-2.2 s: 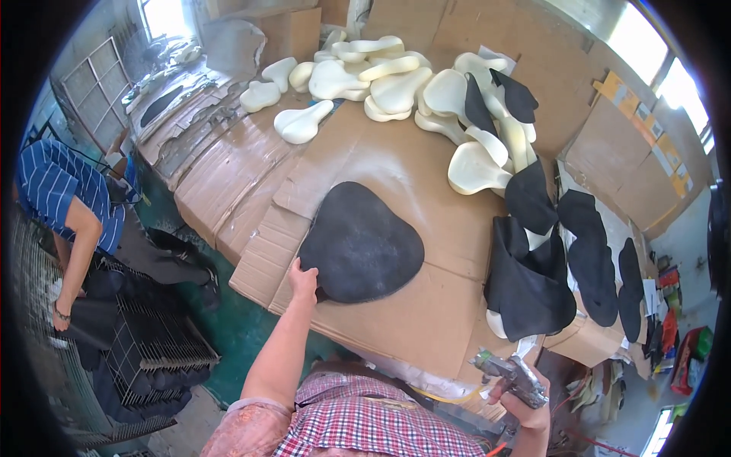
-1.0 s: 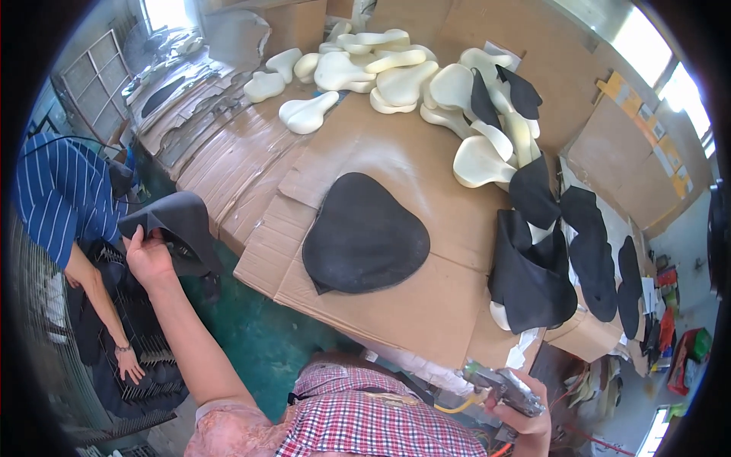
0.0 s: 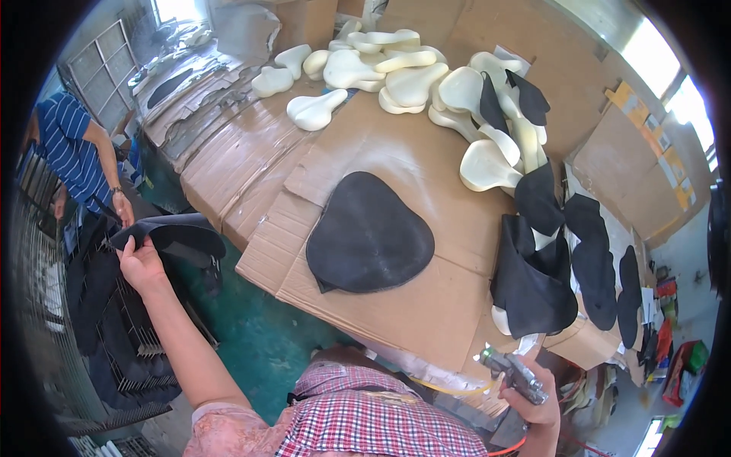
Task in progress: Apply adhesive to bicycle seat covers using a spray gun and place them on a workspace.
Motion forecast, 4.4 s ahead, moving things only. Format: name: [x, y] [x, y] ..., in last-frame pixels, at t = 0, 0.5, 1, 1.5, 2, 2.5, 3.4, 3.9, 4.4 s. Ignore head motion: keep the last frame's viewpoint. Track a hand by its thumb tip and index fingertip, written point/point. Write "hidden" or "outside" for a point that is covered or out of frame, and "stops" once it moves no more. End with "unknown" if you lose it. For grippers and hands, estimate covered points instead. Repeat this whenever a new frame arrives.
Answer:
metal spray gun: [517, 376] [533, 374] [525, 374] [521, 369] [507, 380] [512, 388] [512, 376] [529, 372] [523, 368]
black seat cover: [175, 235] [182, 242] [139, 187] [139, 187] hidden hidden hidden hidden hidden
black seat cover: [368, 234] [368, 234] [368, 234] [379, 233] [378, 159] [192, 231] [165, 253] [132, 203] [132, 203]
left hand: [128, 238]/[121, 228] [133, 238]/[128, 227] [195, 227]/[186, 221] [322, 250]/[318, 241] [299, 117]/[312, 105] [130, 222]/[136, 209] [113, 249]/[121, 236] [126, 244]/[131, 238] [311, 259]/[307, 256]
right hand: [508, 396]/[508, 362] [519, 392]/[527, 357] [511, 395]/[515, 358] [506, 388]/[514, 351] [493, 399]/[497, 362] [502, 413]/[501, 374] [504, 397]/[504, 364] [512, 396]/[521, 357] [509, 388]/[517, 351]

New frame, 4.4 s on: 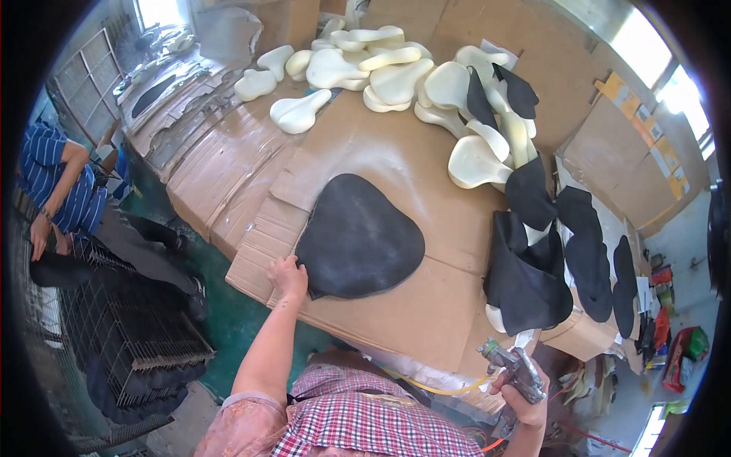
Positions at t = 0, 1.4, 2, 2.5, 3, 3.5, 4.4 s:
metal spray gun: [519, 370] [506, 391] [525, 368] [520, 348] [510, 369] [524, 366] [520, 377]
black seat cover: [360, 238] [159, 243] [162, 284] [162, 255] [102, 197] [102, 197] hidden
black seat cover: hidden [356, 239] [356, 239] [356, 239] [356, 239] [365, 238] [286, 168]
left hand: [301, 265]/[296, 262] [116, 242]/[111, 229] [103, 268]/[100, 253] [112, 268]/[110, 252] [291, 264]/[287, 255] [309, 263]/[306, 255] [194, 147]/[197, 124]
right hand: [505, 391]/[512, 353] [498, 415]/[496, 377] [509, 387]/[518, 351] [507, 369]/[511, 330] [501, 392]/[502, 355] [514, 385]/[520, 347] [505, 400]/[513, 363]

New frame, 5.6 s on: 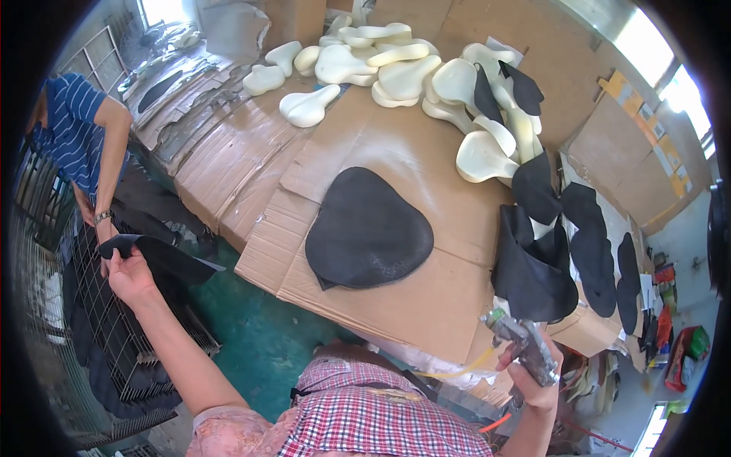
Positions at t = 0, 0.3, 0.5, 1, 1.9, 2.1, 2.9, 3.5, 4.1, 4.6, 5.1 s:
metal spray gun: [528, 346] [522, 364] [515, 364] [531, 357] [518, 372] [534, 363] [536, 343] [531, 346] [524, 362] stops
black seat cover: [163, 256] [142, 249] [142, 249] [142, 249] hidden hidden hidden hidden hidden hidden hidden
black seat cover: [367, 230] [367, 230] [367, 230] [371, 230] [372, 156] [255, 187] [166, 267] [155, 231] [150, 211] [104, 162] [104, 162]
black seat cover: hidden hidden hidden hidden [370, 232] [370, 232] [370, 232] [370, 232] [370, 232] [369, 230] [386, 223]
left hand: [112, 251]/[108, 237] [114, 252]/[115, 243] [212, 227]/[207, 218] [317, 263]/[311, 258] [288, 123]/[283, 101] [185, 171]/[179, 157] [110, 261]/[104, 255] [105, 235]/[102, 227] [112, 222]/[109, 213] [305, 255]/[301, 249] [346, 176]/[345, 170]
right hand: [512, 370]/[516, 329] [513, 386]/[513, 352] [504, 386]/[503, 352] [517, 377]/[524, 343] [506, 393]/[509, 357] [521, 382]/[528, 345] [520, 359]/[527, 327] [513, 371]/[517, 338] [514, 385]/[516, 347] [514, 381]/[513, 345] [510, 380]/[514, 343]

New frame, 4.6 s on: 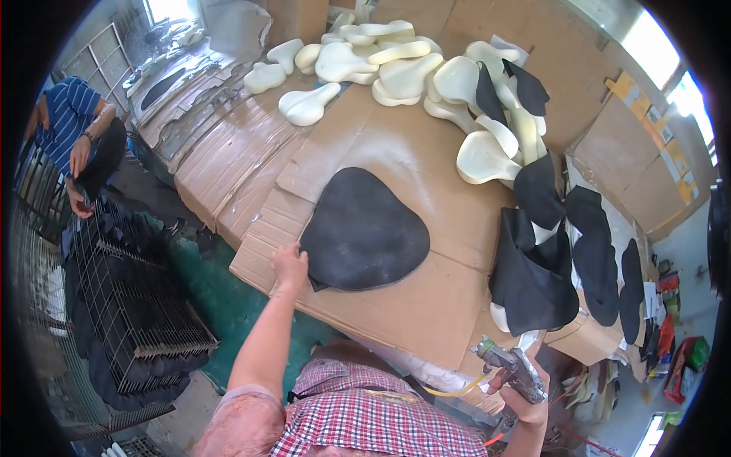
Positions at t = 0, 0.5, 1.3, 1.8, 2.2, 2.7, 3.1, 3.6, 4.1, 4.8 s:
metal spray gun: [516, 369] [513, 369] [505, 364] [524, 364] [522, 368] [519, 378] [519, 370] [500, 368] [500, 364] [508, 388]
black seat cover: [363, 231] [377, 225] [171, 251] [156, 261] [167, 237] [150, 248] [162, 233] [110, 175] [110, 175] hidden
black seat cover: hidden hidden [363, 231] [363, 231] [363, 231] [363, 231] [363, 231] [371, 232] [377, 223] [196, 232]
left hand: [301, 254]/[297, 248] [339, 176]/[338, 170] [129, 253]/[134, 239] [116, 260]/[120, 246] [116, 251]/[120, 236] [104, 246]/[108, 232] [111, 243]/[116, 229] [306, 248]/[301, 241] [343, 183]/[347, 178] [154, 221]/[157, 207]
right hand: [504, 395]/[506, 357] [501, 393]/[507, 354] [490, 392]/[489, 352] [512, 387]/[520, 343] [508, 390]/[512, 355] [511, 395]/[517, 359] [501, 386]/[512, 350] [482, 389]/[493, 353] [487, 386]/[498, 347] [496, 411]/[498, 375]

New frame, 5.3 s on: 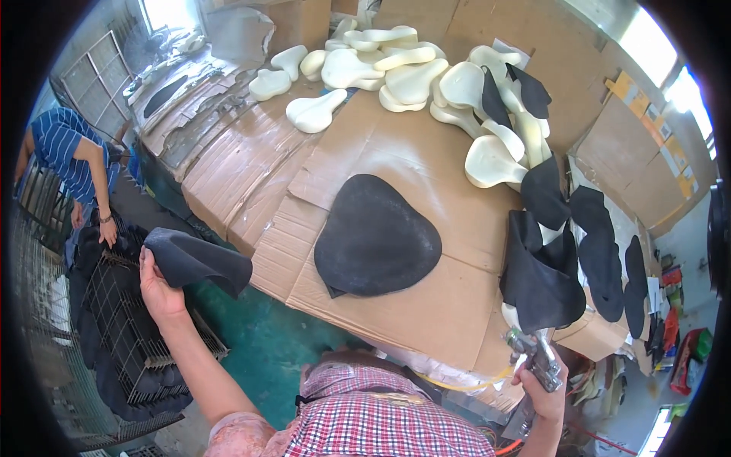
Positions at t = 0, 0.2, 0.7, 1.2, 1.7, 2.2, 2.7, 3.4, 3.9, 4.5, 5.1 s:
metal spray gun: [538, 358] [535, 352] [535, 358] [525, 377] [526, 370] [513, 376] [513, 383] [530, 367] [525, 360] [536, 361] [526, 364]
black seat cover: [200, 260] [193, 255] [180, 249] [149, 184] [149, 184] hidden hidden hidden hidden hidden hidden
black seat cover: [376, 238] [376, 238] [376, 238] [376, 238] [389, 237] [413, 155] [199, 219] [178, 259] [130, 202] [130, 202] hidden
left hand: [148, 250]/[148, 241] [140, 244]/[142, 235] [127, 237]/[128, 226] [195, 234]/[188, 230] [343, 251]/[343, 245] [353, 115]/[356, 102] [153, 228]/[150, 217] [120, 247]/[113, 237] [156, 233]/[148, 229] [329, 269]/[322, 261] [369, 218]/[360, 205]
right hand: [525, 372]/[535, 337] [519, 375]/[527, 334] [523, 380]/[527, 345] [516, 395]/[522, 360] [512, 389]/[522, 354] [504, 396]/[508, 360] [504, 405]/[502, 369] [519, 387]/[523, 351] [510, 384]/[513, 348] [518, 385]/[526, 347] [513, 388]/[521, 350]

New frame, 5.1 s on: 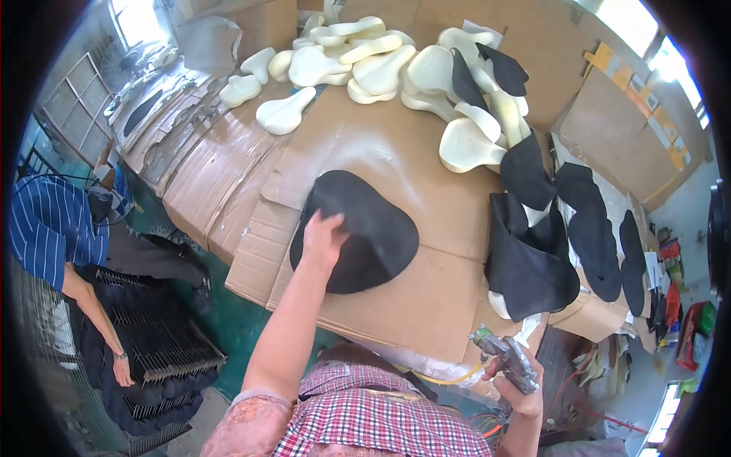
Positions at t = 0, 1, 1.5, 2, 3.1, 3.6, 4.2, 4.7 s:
metal spray gun: [509, 358] [491, 357] [516, 372] [509, 370] [516, 364] [505, 373] [501, 376] [529, 357]
black seat cover: [360, 234] [167, 270] [159, 266] [157, 266] [72, 340] hidden hidden hidden
black seat cover: hidden [344, 235] [344, 235] [344, 235] [354, 234] [362, 160] [180, 250] [151, 265]
left hand: [340, 216]/[332, 203] [127, 263]/[130, 253] [116, 263]/[115, 252] [116, 266]/[116, 257] [304, 262]/[299, 257] [292, 132]/[296, 125] [138, 250]/[140, 241] [110, 272]/[113, 257]
right hand: [497, 384]/[504, 342] [476, 384]/[479, 340] [506, 387]/[513, 349] [502, 392]/[500, 355] [503, 388]/[510, 349] [495, 393]/[498, 355] [490, 401]/[489, 363] [516, 376]/[526, 338]

